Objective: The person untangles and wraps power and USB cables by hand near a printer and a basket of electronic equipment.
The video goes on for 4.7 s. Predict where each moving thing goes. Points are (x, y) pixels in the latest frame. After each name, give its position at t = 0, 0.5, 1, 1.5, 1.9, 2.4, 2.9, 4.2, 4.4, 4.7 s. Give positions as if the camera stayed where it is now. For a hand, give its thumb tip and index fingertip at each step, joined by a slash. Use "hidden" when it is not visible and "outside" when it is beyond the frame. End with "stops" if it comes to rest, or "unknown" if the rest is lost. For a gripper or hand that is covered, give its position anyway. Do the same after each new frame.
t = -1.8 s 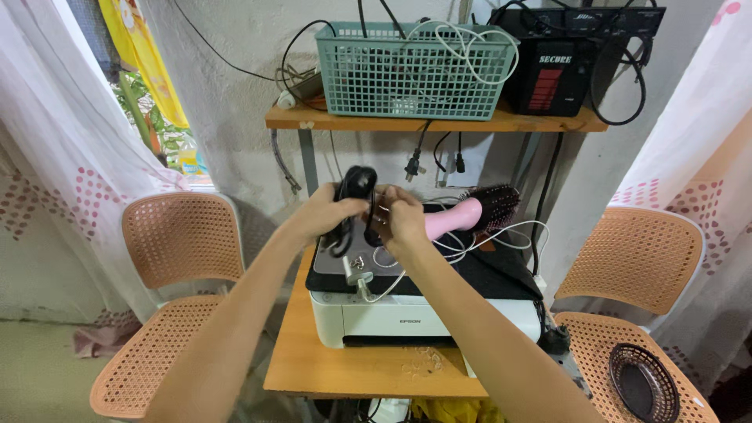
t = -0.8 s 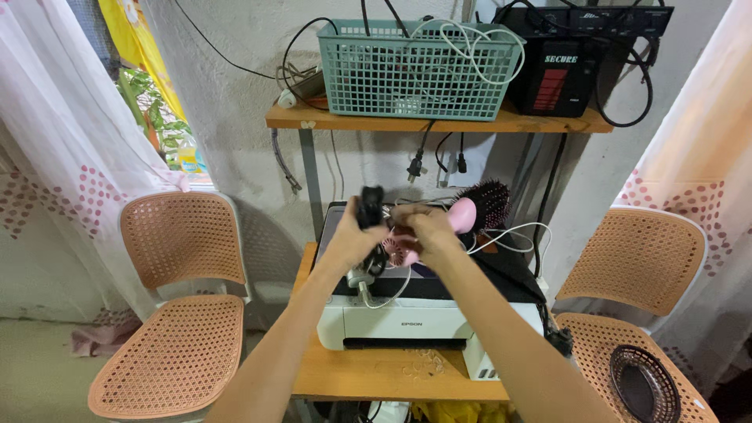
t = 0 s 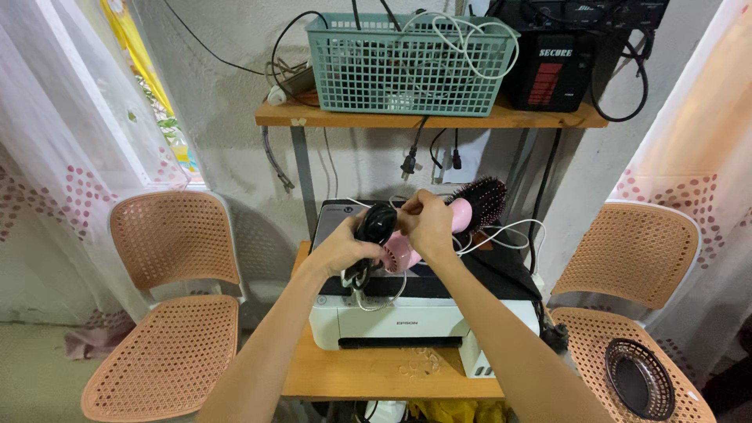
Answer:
pink hot-air hair brush with black cord: (452, 220) (454, 219) (455, 216) (455, 217) (428, 237) (426, 235) (453, 218) stops
left hand: (382, 252)/(383, 226) (385, 252)/(390, 231) (379, 249)/(379, 231) (380, 242)/(378, 227) (383, 252)/(379, 231) (386, 259)/(387, 233) (401, 268)/(387, 217) (396, 273)/(390, 230) (399, 274)/(379, 243) (397, 273)/(366, 245)
right hand: (397, 211)/(405, 209) (406, 221)/(409, 213) (406, 217)/(405, 210) (405, 221)/(402, 211) (441, 220)/(439, 221) (426, 227)/(417, 220) (397, 268)/(386, 234) (396, 250)/(403, 208) (395, 248)/(397, 214) (395, 248)/(395, 218)

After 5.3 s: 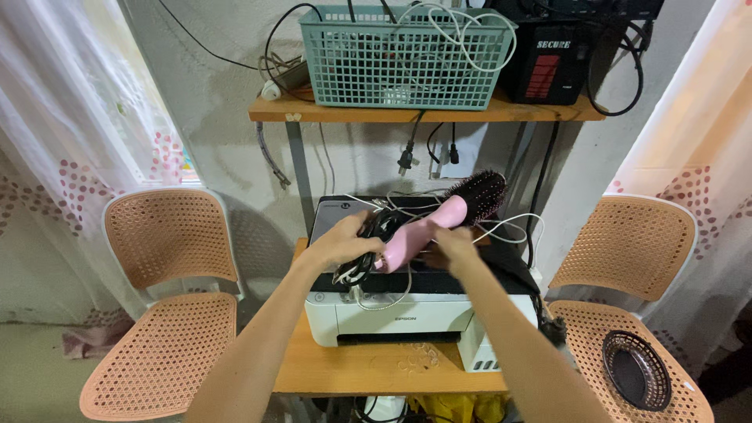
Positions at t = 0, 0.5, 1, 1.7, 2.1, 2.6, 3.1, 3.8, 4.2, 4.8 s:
pink hot-air hair brush with black cord: (434, 223) (448, 214) (480, 230) (480, 274) (447, 284) (347, 246) (282, 253) (282, 298) stops
small white plug adapter: (350, 275) (350, 275) (350, 275) hidden hidden (375, 257) (452, 252) (418, 252) (416, 261) (417, 262)
thin white charging cable: (399, 296) (399, 296) (399, 296) (399, 296) (416, 251) (397, 227) (393, 227) (378, 229) stops
left hand: (381, 247)/(378, 224) (363, 203)/(361, 201) (379, 211)/(386, 200) (390, 228)/(397, 234) (349, 232)/(367, 226) (326, 236)/(345, 210) (273, 245)/(291, 230) (281, 301)/(286, 286) (288, 315)/(289, 293) (288, 322)/(287, 291)
right hand: (430, 222)/(434, 236) (431, 208)/(424, 215) (456, 205)/(446, 212) (418, 227)/(398, 239) (405, 249)/(393, 240) (414, 244)/(413, 246) (432, 210)/(427, 206) (412, 227)/(404, 225) (395, 232)/(387, 229) (393, 235)/(387, 233)

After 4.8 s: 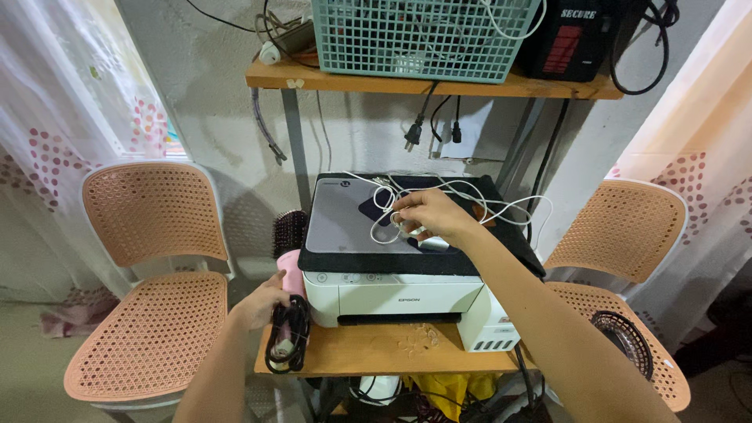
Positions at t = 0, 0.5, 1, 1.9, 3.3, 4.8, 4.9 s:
pink hot-air hair brush with black cord: (291, 280) (310, 289) stops
small white plug adapter: (434, 242) (432, 237) (398, 226) (424, 184) (443, 170) (391, 210) (387, 202)
thin white charging cable: (388, 210) (392, 209) (425, 212) (405, 215) (407, 208) (411, 191) (413, 197)
left hand: (286, 304)/(284, 272) (293, 269)/(282, 249) (411, 198)/(408, 179) (414, 161)/(411, 157) (369, 151)/(376, 149) (384, 202)/(397, 194) (375, 191)/(385, 182)
right hand: (402, 214)/(394, 212) (412, 195)/(402, 188) (424, 157)/(413, 150) (411, 188)/(412, 180) (443, 167)/(440, 158) (408, 188)/(403, 187) (420, 184)/(418, 184)

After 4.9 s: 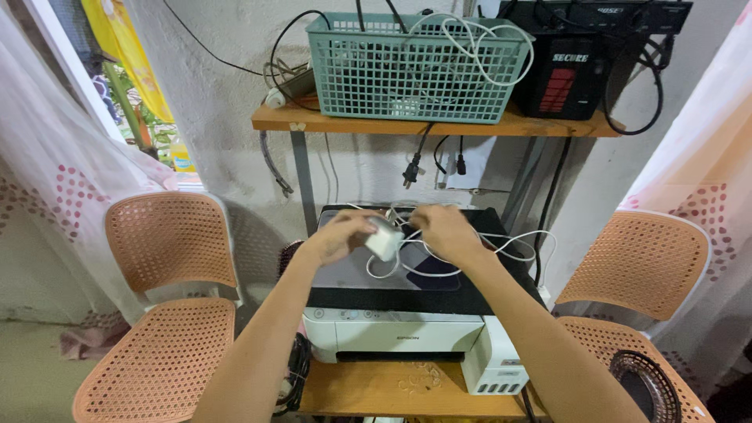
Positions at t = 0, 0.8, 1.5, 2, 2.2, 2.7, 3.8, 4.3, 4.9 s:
small white plug adapter: (383, 240) (348, 246) stops
large white USB charger: (544, 295) (544, 295) (544, 295) (544, 295) (544, 295) (538, 289) (531, 284) (534, 287) (544, 260)
thin white charging cable: (409, 235) (421, 242) (443, 247) (403, 242) (402, 238) (417, 233) (397, 237) stops
thick white USB cable: (509, 244) (509, 244) (509, 244) (509, 244) (509, 244) (487, 243) (474, 234) (488, 238) (498, 232)
left hand: (372, 228)/(382, 219) (415, 229)/(408, 202) (448, 234)/(450, 222) (393, 248)/(394, 254) (394, 250)/(396, 254) (416, 236)/(411, 243) (515, 269)/(512, 267) (532, 313)/(532, 304) (529, 302)/(528, 295)
right hand: (417, 221)/(415, 221) (450, 211)/(454, 210) (478, 221)/(466, 224) (561, 262)/(554, 257) (541, 287)/(547, 273) (526, 287)/(530, 280) (515, 296)/(522, 287) (518, 292)/(522, 280) (527, 263)/(538, 260)

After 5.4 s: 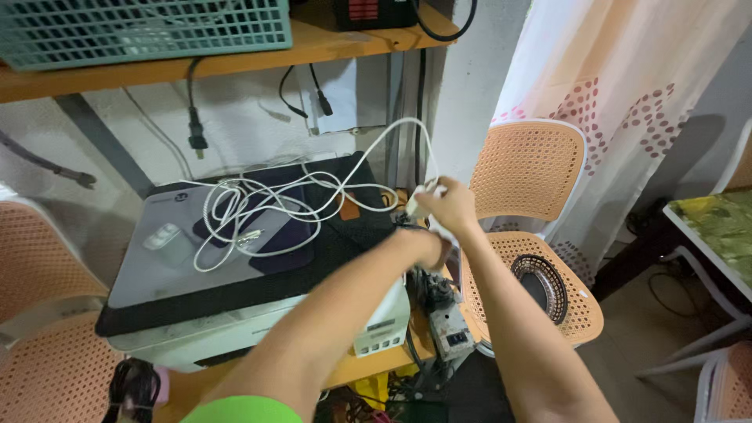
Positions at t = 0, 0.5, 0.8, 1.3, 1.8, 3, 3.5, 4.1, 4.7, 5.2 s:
large white USB charger: (421, 202) (365, 198) (248, 231) (57, 296) (125, 285) hidden hidden hidden hidden hidden
thick white USB cable: (351, 182) (250, 165) (156, 219) outside hidden outside outside outside outside (5, 256)
left hand: (427, 264)/(426, 264) (385, 168)/(374, 165) (344, 203)/(339, 197) (301, 198)/(302, 185) (210, 240)/(200, 237) (277, 212)/(273, 190) (234, 157)/(246, 162) (210, 158)/(234, 156) (214, 147)/(234, 161) (215, 161)/(229, 158)
right hand: (419, 197)/(432, 187) (391, 154)/(391, 160) (346, 166)/(349, 177) (309, 165)/(325, 177) (311, 207)/(322, 203) (230, 106)/(230, 141) (284, 158)/(283, 160) (255, 172)/(254, 167) (202, 190)/(221, 179) (250, 146)/(243, 162)

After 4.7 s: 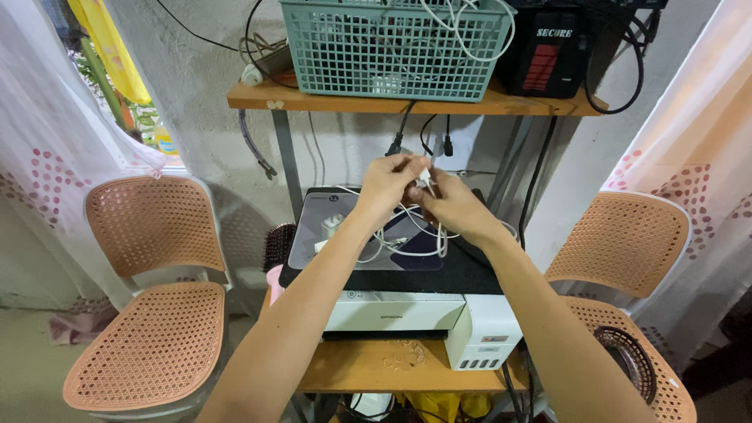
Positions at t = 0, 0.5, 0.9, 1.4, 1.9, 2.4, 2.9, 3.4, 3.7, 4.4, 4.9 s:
thin white charging cable: (390, 236) (390, 236) (402, 219) (401, 212) (403, 209) (401, 204) (409, 205) (409, 221) (423, 230) (407, 227) (420, 234)
thick white USB cable: (435, 209) (438, 203) (490, 165) (533, 158) (448, 215) (456, 209) (479, 190) (457, 200) (453, 195) (475, 175) (461, 154)
left hand: (424, 160)/(426, 172) (405, 170)/(406, 169) (388, 233)/(384, 230) (386, 202)/(390, 208) (397, 179)/(406, 191) (377, 174)/(369, 162) (359, 155)/(360, 148) (392, 167)/(383, 174) (433, 194)/(417, 197) (364, 197)/(363, 199) (373, 188)/(369, 186)
right hand: (410, 189)/(413, 184) (441, 164)/(427, 175) (541, 130)/(513, 135) (609, 97)/(582, 114) (426, 206)/(434, 191) (437, 193)/(440, 204) (473, 163)/(469, 172) (444, 179)/(444, 191) (446, 174)/(443, 189) (474, 158)/(469, 159) (474, 137)/(465, 136)

